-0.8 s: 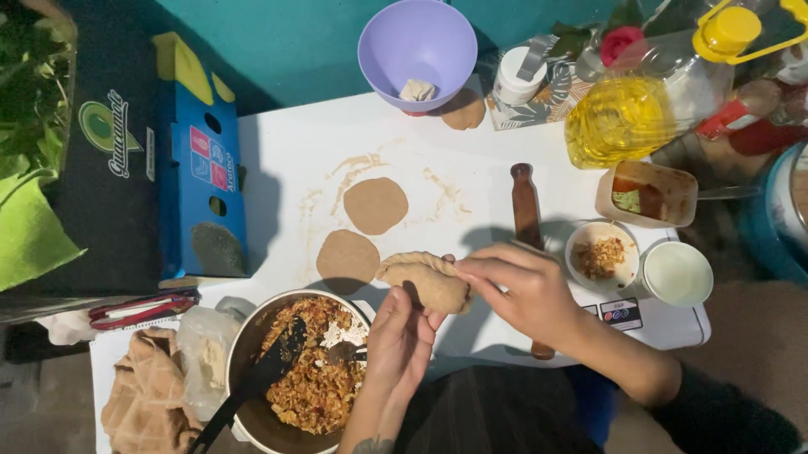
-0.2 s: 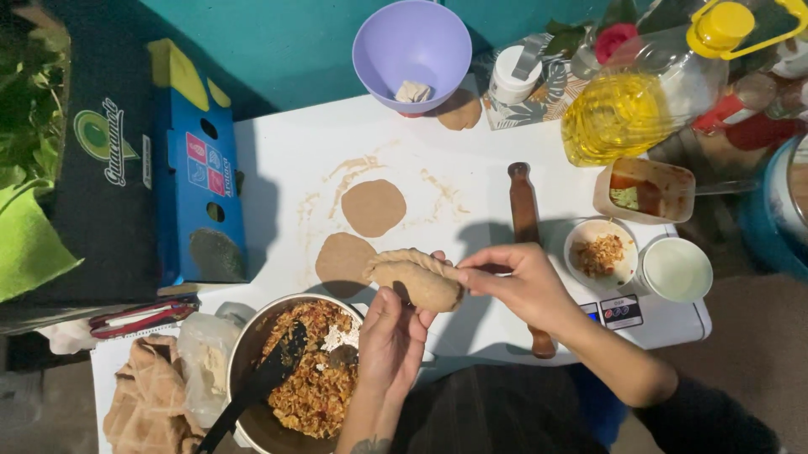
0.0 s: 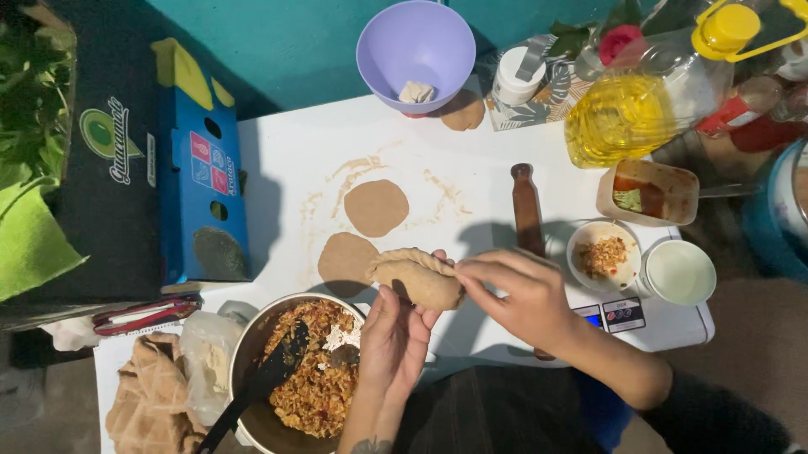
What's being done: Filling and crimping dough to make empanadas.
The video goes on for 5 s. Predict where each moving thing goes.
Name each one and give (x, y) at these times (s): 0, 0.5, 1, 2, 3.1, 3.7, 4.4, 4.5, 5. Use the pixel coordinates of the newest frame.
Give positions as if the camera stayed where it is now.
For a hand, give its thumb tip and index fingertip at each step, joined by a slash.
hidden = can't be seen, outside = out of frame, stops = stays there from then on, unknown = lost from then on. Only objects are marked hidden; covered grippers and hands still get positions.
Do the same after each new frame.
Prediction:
crimped empanada: (417, 279) (406, 276) (408, 267) (404, 263) (395, 264) (392, 265) (433, 275) (438, 277) (465, 296)
left hand: (381, 285)/(416, 255) (368, 281)/(404, 249) (384, 273)/(394, 237) (373, 277)/(383, 233) (362, 283)/(371, 232) (358, 279)/(375, 233) (393, 291)/(416, 240) (396, 296)/(416, 245) (449, 326)/(455, 272)
right hand: (466, 277)/(464, 263) (471, 282)/(448, 267) (460, 266)/(447, 260) (468, 268)/(459, 258) (452, 278)/(449, 273) (467, 293)/(459, 279) (477, 301)/(477, 226) (480, 306)/(485, 219) (497, 306)/(466, 258)

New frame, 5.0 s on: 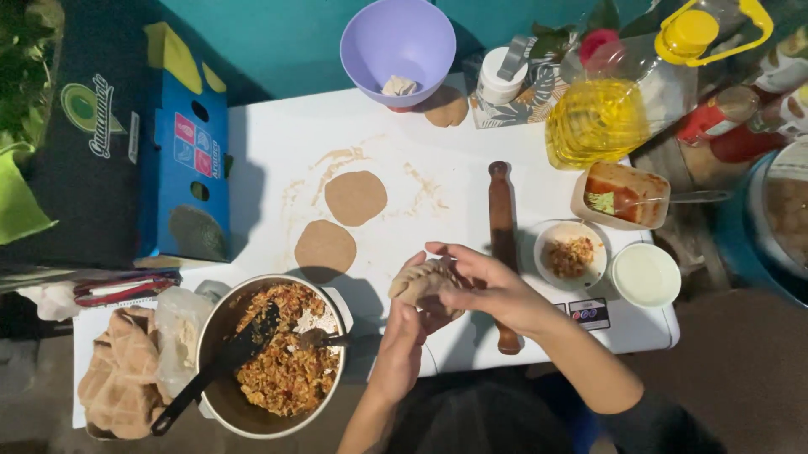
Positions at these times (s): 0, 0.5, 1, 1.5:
crimped empanada: (423, 280) (451, 299) (508, 280) (570, 274)
left hand: (399, 305)/(418, 258) (473, 332)/(434, 270) (514, 328)/(466, 283) (550, 305)/(516, 265)
right hand: (450, 291)/(430, 246) (449, 320)/(440, 293) (518, 280)/(497, 252) (606, 253)/(571, 249)

